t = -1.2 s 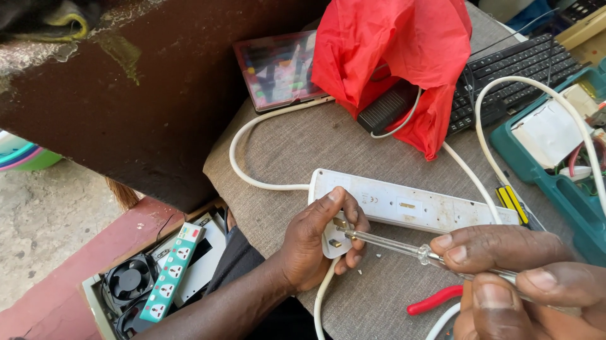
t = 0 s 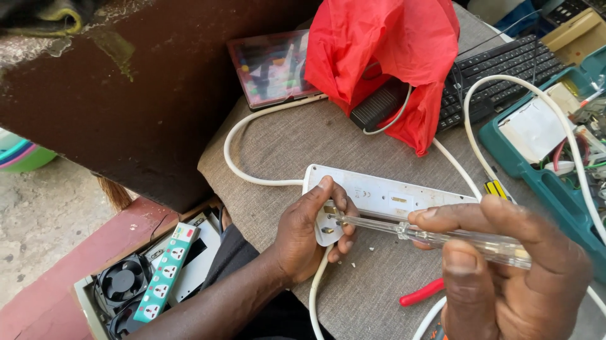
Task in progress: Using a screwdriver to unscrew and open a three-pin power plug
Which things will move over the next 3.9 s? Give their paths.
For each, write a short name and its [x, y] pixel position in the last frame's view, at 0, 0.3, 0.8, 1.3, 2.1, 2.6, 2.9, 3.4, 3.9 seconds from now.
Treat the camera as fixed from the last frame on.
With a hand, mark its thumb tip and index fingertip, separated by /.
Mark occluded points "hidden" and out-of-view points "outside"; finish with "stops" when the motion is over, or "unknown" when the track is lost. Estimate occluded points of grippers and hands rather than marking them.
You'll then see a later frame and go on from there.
white three-pin plug: [328, 224] [328, 226] [330, 224] [329, 225] [330, 225] [332, 226] [334, 229] [335, 229] [340, 239]
clear tester screwdriver: [431, 237] [430, 232] [435, 239] [433, 237] [430, 235] [433, 240] [435, 242] [443, 241] [439, 293]
left hand: [327, 179]/[342, 207] [328, 179]/[341, 207] [332, 179]/[344, 208] [330, 180]/[343, 209] [332, 180]/[343, 208] [333, 180]/[344, 208] [336, 182]/[347, 210] [338, 184]/[348, 212] [353, 201]/[353, 225]
right hand: [460, 246]/[501, 204] [434, 238]/[493, 205] [430, 254]/[493, 215] [424, 254]/[494, 202] [419, 233]/[495, 201] [418, 252]/[482, 201] [430, 241]/[474, 216] [443, 237]/[493, 226] [443, 313]/[484, 295]

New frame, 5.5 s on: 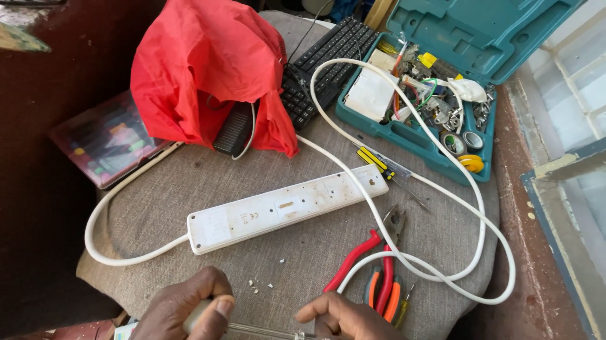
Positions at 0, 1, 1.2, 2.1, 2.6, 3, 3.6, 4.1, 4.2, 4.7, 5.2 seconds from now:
white three-pin plug: [200, 316] [197, 321] [197, 320] [188, 315] [185, 306] [176, 300] [193, 318] [185, 322] [184, 322] [167, 324] [170, 327]
clear tester screwdriver: [298, 336] [291, 334] [290, 334] outside [284, 320] [281, 328] [295, 337] outside outside outside outside
left hand: [230, 301]/[219, 317] [229, 308]/[213, 323] [228, 306]/[216, 317] [217, 313]/[212, 315] [162, 287]/[210, 304] [199, 283]/[200, 298] [237, 311]/[208, 317] [218, 307]/[204, 319] [218, 309]/[207, 318] [202, 313]/[195, 326] [205, 315]/[194, 328]
right hand: outside/[299, 321] [292, 329]/outside [298, 338]/[304, 331] outside [277, 331]/[285, 310] outside/[289, 330] outside/[302, 335] outside outside outside/[261, 333] outside

